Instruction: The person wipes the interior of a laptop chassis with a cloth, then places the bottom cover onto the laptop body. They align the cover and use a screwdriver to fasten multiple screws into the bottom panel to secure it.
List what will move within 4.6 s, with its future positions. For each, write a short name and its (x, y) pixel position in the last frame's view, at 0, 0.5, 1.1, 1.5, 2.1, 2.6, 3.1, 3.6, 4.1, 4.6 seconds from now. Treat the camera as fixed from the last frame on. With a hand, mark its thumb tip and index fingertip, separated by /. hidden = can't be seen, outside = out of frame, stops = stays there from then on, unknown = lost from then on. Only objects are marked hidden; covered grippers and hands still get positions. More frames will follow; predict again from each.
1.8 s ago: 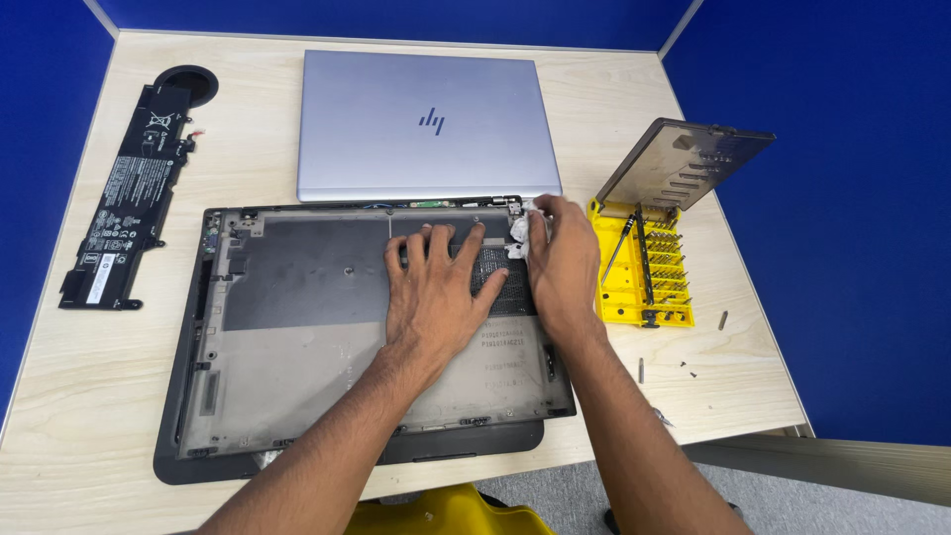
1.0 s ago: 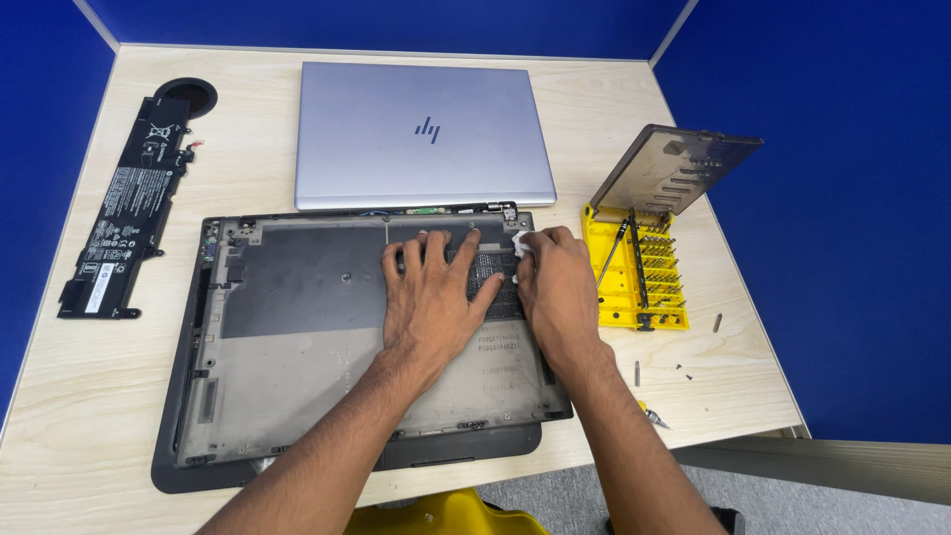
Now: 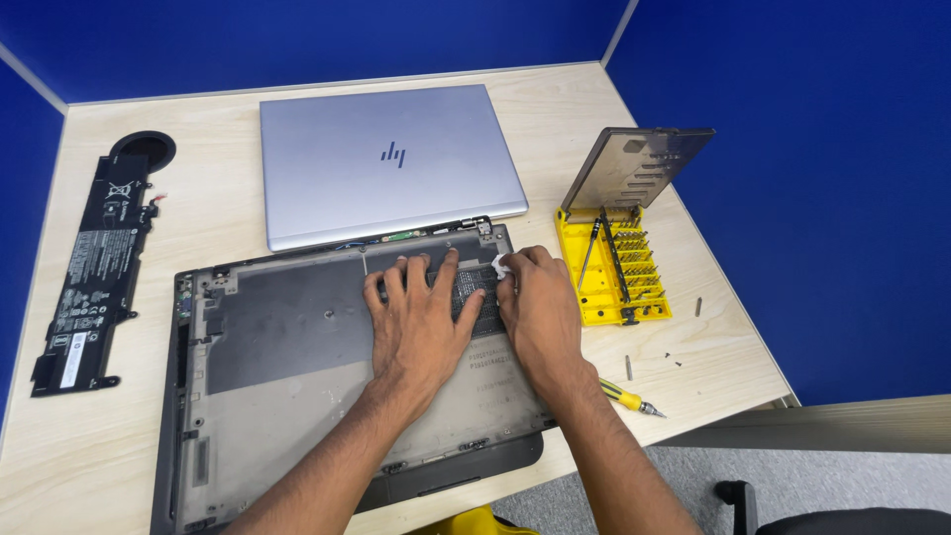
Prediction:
black laptop bottom cover: (357, 372) (352, 369) (374, 362) (368, 364) (363, 360) (365, 365) (364, 368) (369, 364) (378, 361) (376, 366)
white cloth: (501, 266) (490, 269) (456, 275) (367, 296) (352, 298) (351, 286) (345, 267) (339, 279) (397, 275) (488, 276)
left hand: (479, 299)/(449, 258) (470, 296)/(442, 253) (317, 274)/(321, 251) (309, 280)/(313, 259) (306, 277)/(310, 258) (306, 281)/(309, 261) (297, 275)/(309, 259) (292, 268)/(299, 253) (292, 267)/(300, 254) (296, 274)/(302, 260)
right hand: (507, 278)/(507, 261) (496, 283)/(494, 264) (445, 282)/(461, 259) (374, 316)/(372, 286) (363, 317)/(357, 286) (362, 304)/(355, 277) (355, 286)/(345, 259) (358, 296)/(347, 271) (398, 289)/(404, 270) (506, 278)/(492, 246)

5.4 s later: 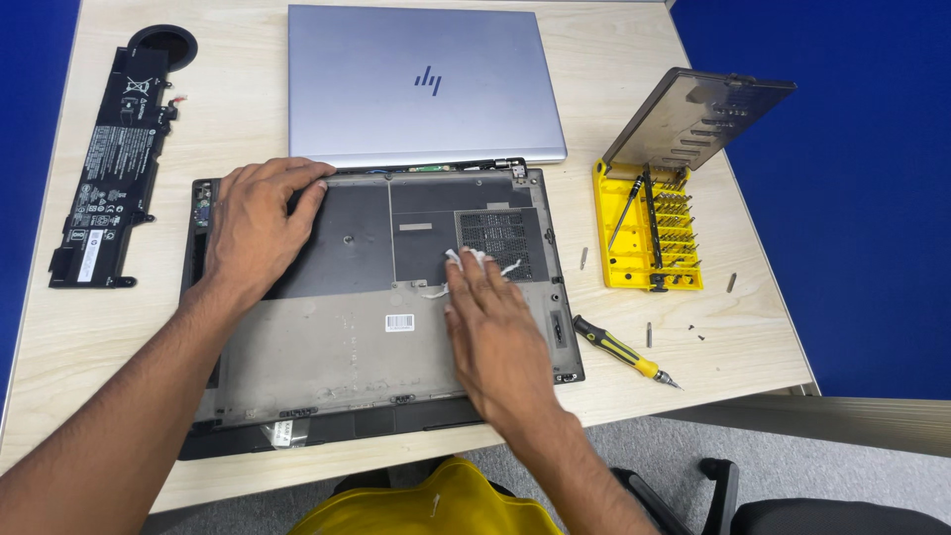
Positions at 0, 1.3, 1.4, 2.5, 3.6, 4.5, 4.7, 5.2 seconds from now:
white cloth: (470, 260) (351, 329) (349, 342) (301, 348) (218, 317) (228, 317) (256, 237) (275, 211)
left hand: (318, 190)/(325, 181) (319, 188)/(325, 177) (320, 188)/(326, 177) (321, 186)/(329, 172) (202, 285)/(192, 238) (202, 288)/(204, 241) stops
right hand: (448, 311)/(457, 263) (355, 339)/(349, 321) (357, 340)/(350, 319) (315, 361)/(299, 344) (230, 332)/(212, 312) (236, 322)/(220, 309) (262, 231)/(252, 214) (287, 213)/(266, 192)

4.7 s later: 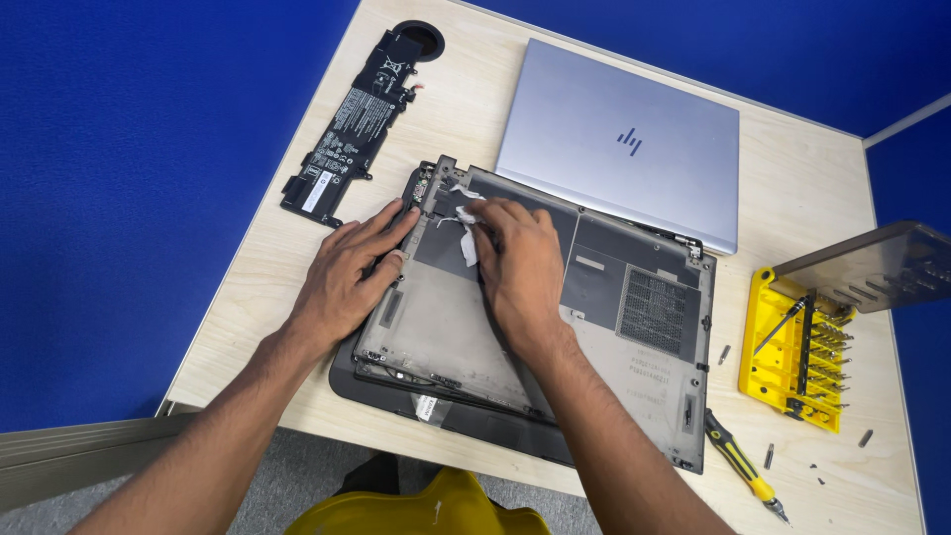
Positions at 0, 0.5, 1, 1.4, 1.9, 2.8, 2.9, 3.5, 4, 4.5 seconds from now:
black laptop bottom cover: (556, 315) (535, 315) (541, 304) (545, 306) (538, 309) (537, 308) (532, 303) (535, 311) (539, 308) (572, 207)
white cloth: (468, 230) (490, 215) (449, 213) (444, 249) (408, 275) (514, 292) (490, 320) (677, 383) (678, 428) (727, 332)
left hand: (399, 257)/(412, 217) (396, 258)/(413, 219) (396, 257)/(410, 218) (395, 257)/(409, 217) (393, 256)/(411, 221) (393, 257)/(406, 220) (391, 255)/(407, 218) (388, 257)/(391, 241) (375, 310)/(378, 285) (385, 157)/(387, 124)
right hand: (477, 228)/(472, 210) (499, 220)/(490, 196) (455, 237)/(440, 209) (457, 262)/(441, 239) (416, 289)/(403, 269) (520, 309)/(516, 287) (497, 351)/(487, 330) (721, 345)/(697, 342) (692, 387)/(684, 392) (726, 296)/(713, 283)

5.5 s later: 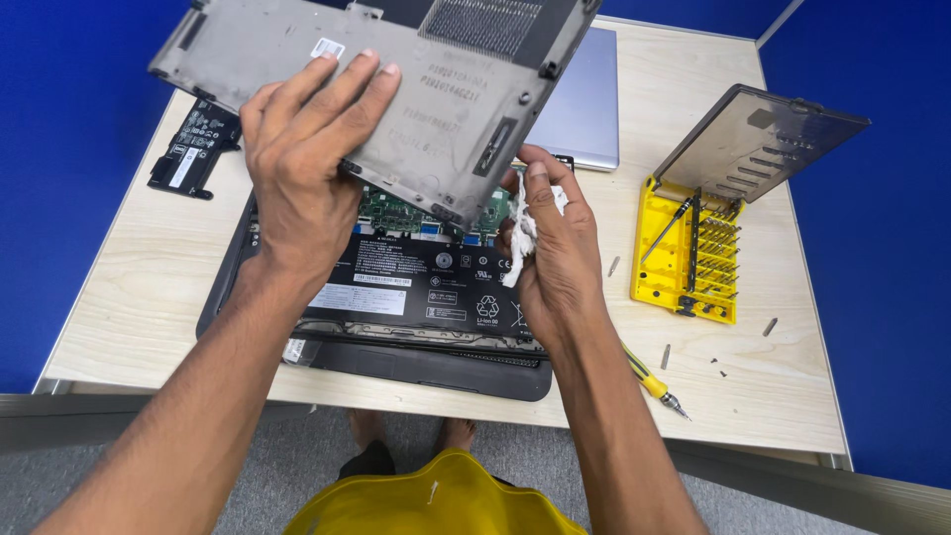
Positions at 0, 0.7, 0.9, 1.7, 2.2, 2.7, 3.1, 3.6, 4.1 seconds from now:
black laptop bottom cover: (389, 52) (271, 24) (324, 61) (385, 171) (377, 208) (406, 255) (405, 272) (410, 259) (409, 253)
white cloth: (525, 226) (522, 253) (540, 251) (588, 319) (598, 346) (591, 349) (584, 363) (587, 340) (583, 339)
left hand: (367, 123)/(392, 78) (300, 33)/(292, 45) (307, 96)/(316, 80) (201, 194)/(222, 170) (189, 209)/(201, 183) (219, 266)/(217, 230) (223, 278)/(219, 240) (234, 269)/(231, 234) (236, 262)/(231, 231)
right hand: (538, 168)/(520, 158) (539, 174)/(537, 153) (556, 184)/(562, 165) (579, 253)/(584, 236) (574, 290)/(574, 254) (576, 290)/(594, 251) (570, 311)/(588, 277) (571, 295)/(594, 265) (568, 288)/(593, 260)

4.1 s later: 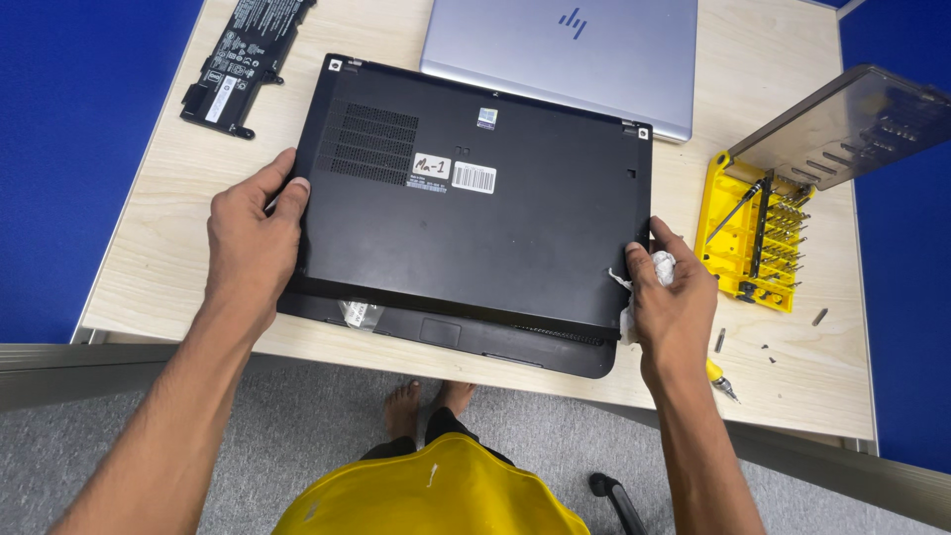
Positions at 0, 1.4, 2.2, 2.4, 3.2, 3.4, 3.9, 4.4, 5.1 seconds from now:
black laptop bottom cover: (475, 198) (473, 200) (476, 199) (476, 201) (458, 202) (460, 199) (453, 198) (469, 188) (479, 185)
white cloth: (636, 297) (639, 305) (642, 301) (643, 294) (639, 208) (644, 197) (632, 200) (658, 356) (631, 368)
left hand: (304, 190)/(296, 159) (299, 176)/(296, 162) (293, 158)/(291, 150) (298, 157)/(294, 148) (323, 60)/(319, 63) (323, 53)/(322, 50) (319, 51)/(321, 55) (265, 200)/(269, 181) (299, 241)/(284, 267)
right hand: (629, 246)/(651, 222) (645, 241)/(638, 241) (645, 227)/(635, 236) (647, 232)/(640, 232) (642, 130)/(628, 150) (640, 130)/(630, 143) (637, 128)/(626, 144) (642, 283)/(648, 287) (645, 304)/(632, 305)

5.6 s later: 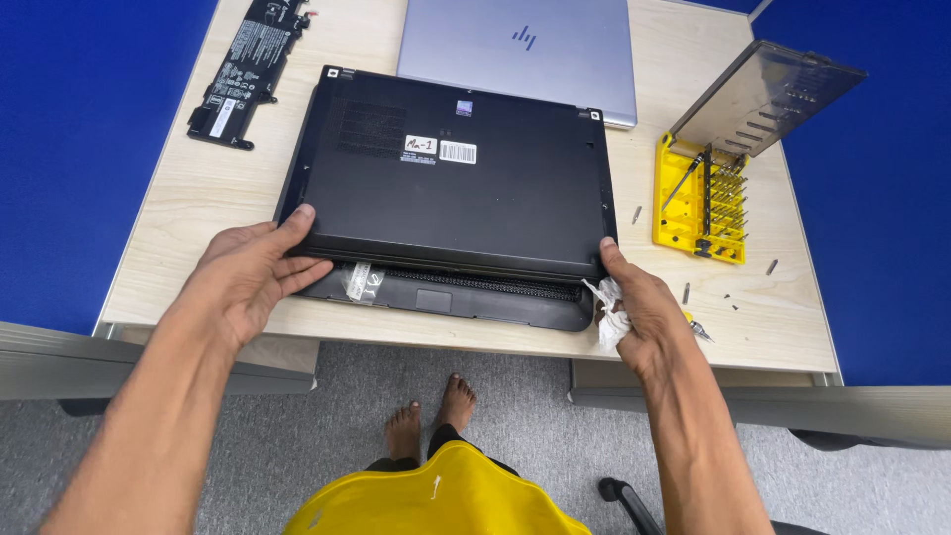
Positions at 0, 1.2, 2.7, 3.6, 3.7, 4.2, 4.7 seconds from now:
white cloth: (611, 315) (610, 304) (626, 311) (623, 304) (621, 305) (620, 316) (604, 335)
left hand: (307, 216)/(312, 234) (295, 202)/(312, 226) (289, 187)/(314, 211) (294, 186)/(314, 207) (294, 185)/(311, 208) (291, 193)/(297, 194) (277, 202)/(282, 196)
right hand: (608, 241)/(593, 259) (620, 235)/(607, 241) (627, 246)/(614, 252) (624, 241)/(608, 249) (625, 241)/(605, 248) (620, 246)/(600, 258) (606, 268)/(600, 262)

